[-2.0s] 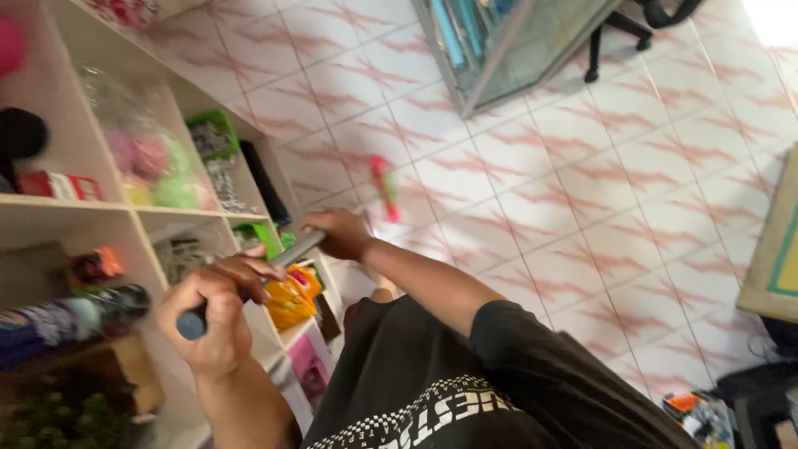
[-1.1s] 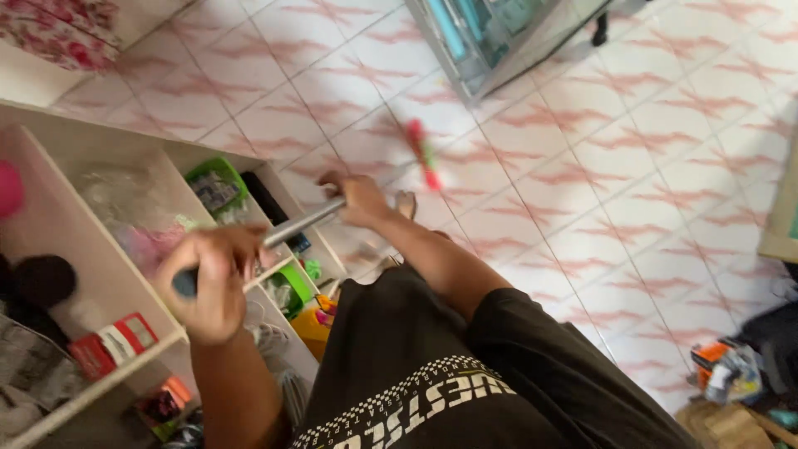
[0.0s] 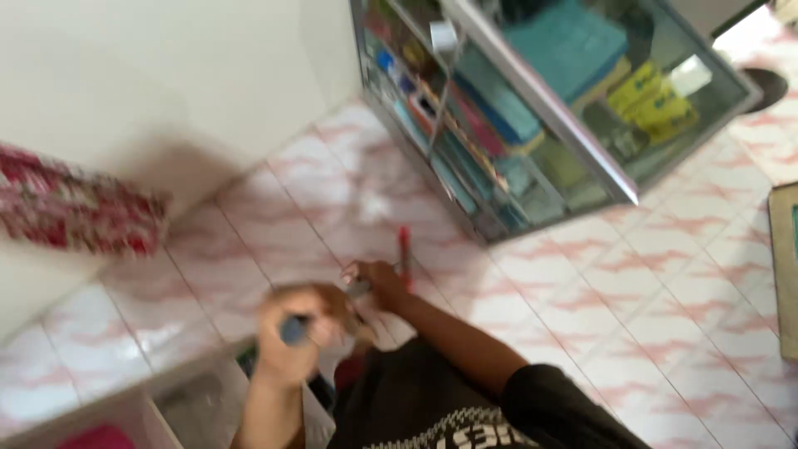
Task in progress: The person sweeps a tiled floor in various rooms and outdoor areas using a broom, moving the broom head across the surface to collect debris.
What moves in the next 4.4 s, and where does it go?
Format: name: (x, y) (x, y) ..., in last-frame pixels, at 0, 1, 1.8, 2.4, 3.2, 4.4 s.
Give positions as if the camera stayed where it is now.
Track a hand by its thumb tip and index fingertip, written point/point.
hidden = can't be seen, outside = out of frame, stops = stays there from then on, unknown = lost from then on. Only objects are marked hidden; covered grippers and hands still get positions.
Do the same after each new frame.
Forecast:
broom with red-green head and metal handle: (358, 289) (237, 45) outside (259, 62) (186, 138) (232, 204)
left hand: (337, 320)/(332, 327) outside/(187, 11) outside outside (69, 111)/(92, 97) (108, 159)/(134, 148)
right hand: (351, 289)/(349, 276) (244, 68)/(247, 66) (296, 39)/(301, 33) (275, 104)/(289, 99) (220, 156)/(225, 161) (275, 230)/(279, 226)

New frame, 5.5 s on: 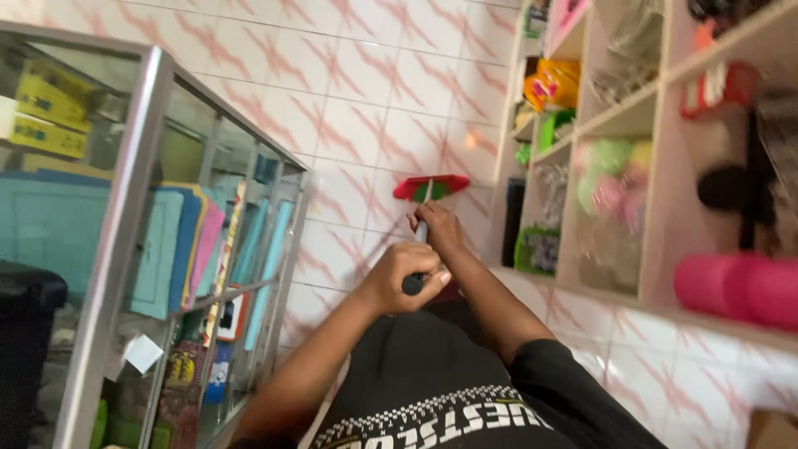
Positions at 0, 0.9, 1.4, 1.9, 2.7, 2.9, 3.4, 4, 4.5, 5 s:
broom with red-green head and metal handle: (423, 229) (451, 67) outside outside outside outside outside outside outside outside
left hand: (446, 276)/(421, 279) outside/(496, 25) outside outside outside outside outside outside outside outside
right hand: (411, 217)/(419, 220) (452, 105)/(454, 97) (443, 6)/outside outside outside outside outside outside outside outside

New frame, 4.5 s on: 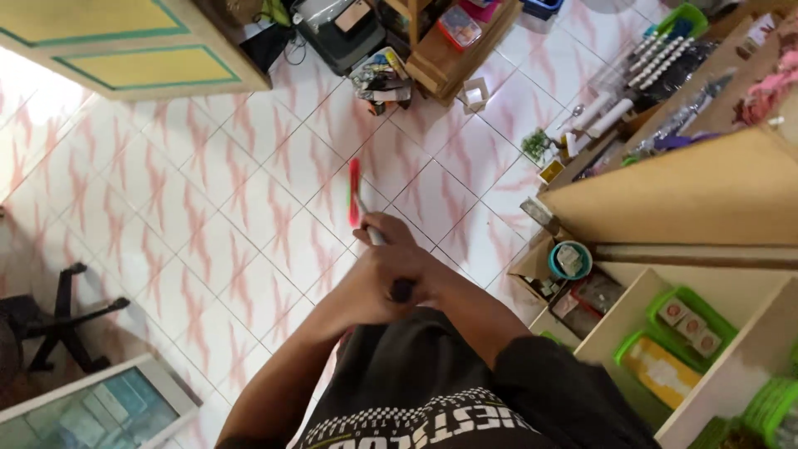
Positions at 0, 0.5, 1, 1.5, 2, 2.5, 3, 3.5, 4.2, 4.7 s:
broom with red-green head and metal handle: (374, 233) (442, 193) (324, 106) (303, 68) (270, 36) (252, 22) outside outside (134, 64) (190, 44)
left hand: (426, 296)/(421, 282) (425, 194)/(413, 205) (366, 109)/(333, 114) (222, 16)/(242, 41) outside outside outside outside outside/(109, 1) outside
right hand: (355, 235)/(365, 228) (442, 202)/(447, 198) (321, 131)/(326, 127) (328, 106)/(330, 99) (295, 83)/(290, 90) (276, 67)/(279, 62) (204, 55)/(194, 43) (174, 43)/(182, 42) (189, 110)/(184, 112) (256, 95)/(261, 105)

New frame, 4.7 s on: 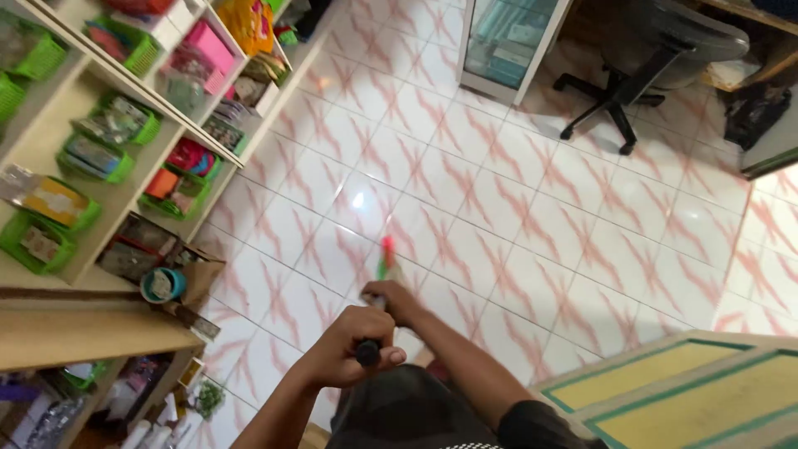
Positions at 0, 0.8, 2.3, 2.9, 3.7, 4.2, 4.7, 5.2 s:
broom with red-green head and metal handle: (378, 303) (376, 294) (380, 145) (304, 38) (483, 80) outside outside outside
left hand: (400, 356)/(370, 351) (352, 339)/(344, 340) (356, 131)/(342, 138) outside (448, 26)/(452, 28) outside outside outside
right hand: (373, 305)/(366, 297) (372, 288)/(365, 279) (392, 159)/(392, 161) (305, 85)/(301, 79) (485, 113)/(483, 109) outside (521, 39)/(521, 33) outside

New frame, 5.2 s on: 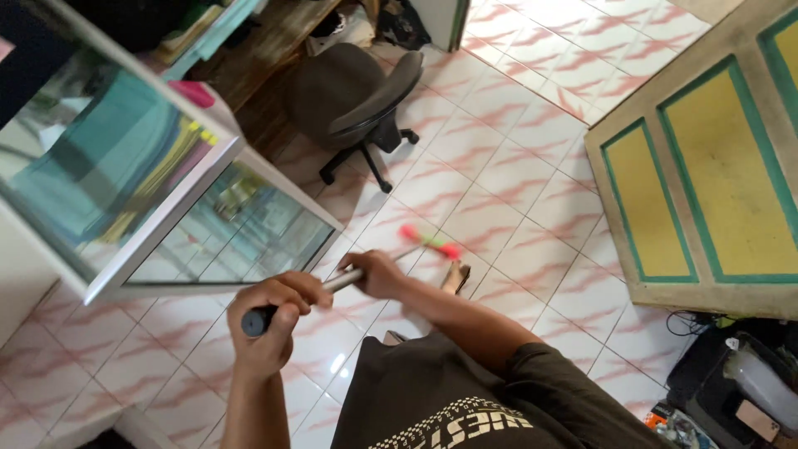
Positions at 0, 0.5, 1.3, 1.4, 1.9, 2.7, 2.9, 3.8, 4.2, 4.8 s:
broom with red-green head and metal handle: (350, 276) (470, 164) (546, 104) (558, 99) (593, 119) (617, 3) (607, 26) outside outside outside
left hand: (293, 310)/(298, 314) (506, 159)/(490, 163) (596, 107)/(584, 107) (606, 122)/(590, 112) (659, 49)/(631, 56) outside outside outside outside outside
right hand: (354, 278)/(346, 271) (449, 186)/(445, 177) (511, 117)/(514, 114) (520, 113)/(525, 109) (558, 144)/(562, 137) (585, 39)/(590, 34) (581, 72)/(585, 72) outside outside outside

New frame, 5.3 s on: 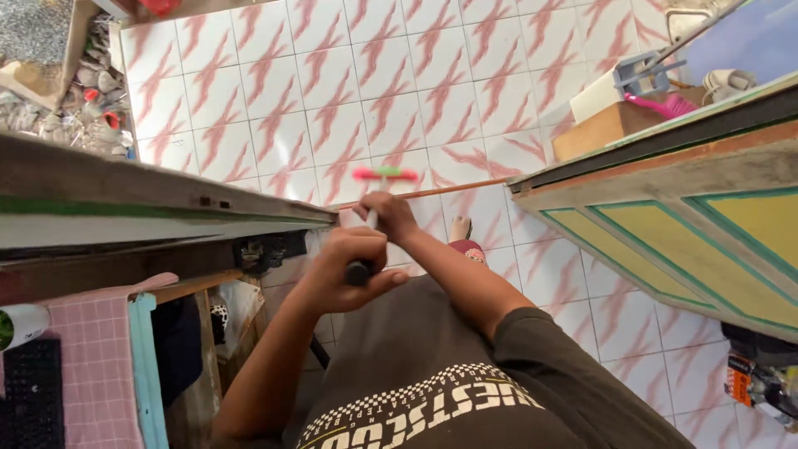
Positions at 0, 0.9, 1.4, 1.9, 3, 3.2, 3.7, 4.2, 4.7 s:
broom with red-green head and metal handle: (373, 218) (464, 96) (378, 61) (291, 93) (434, 74) (437, 74) outside (460, 8) outside
left hand: (405, 279)/(370, 273) (469, 76)/(467, 75) (430, 38)/(416, 35) (310, 73)/(305, 97) (407, 50)/(405, 62) (438, 42)/(432, 48) outside outside outside
right hand: (359, 212)/(368, 212) (456, 122)/(458, 116) (368, 94)/(368, 93) unknown

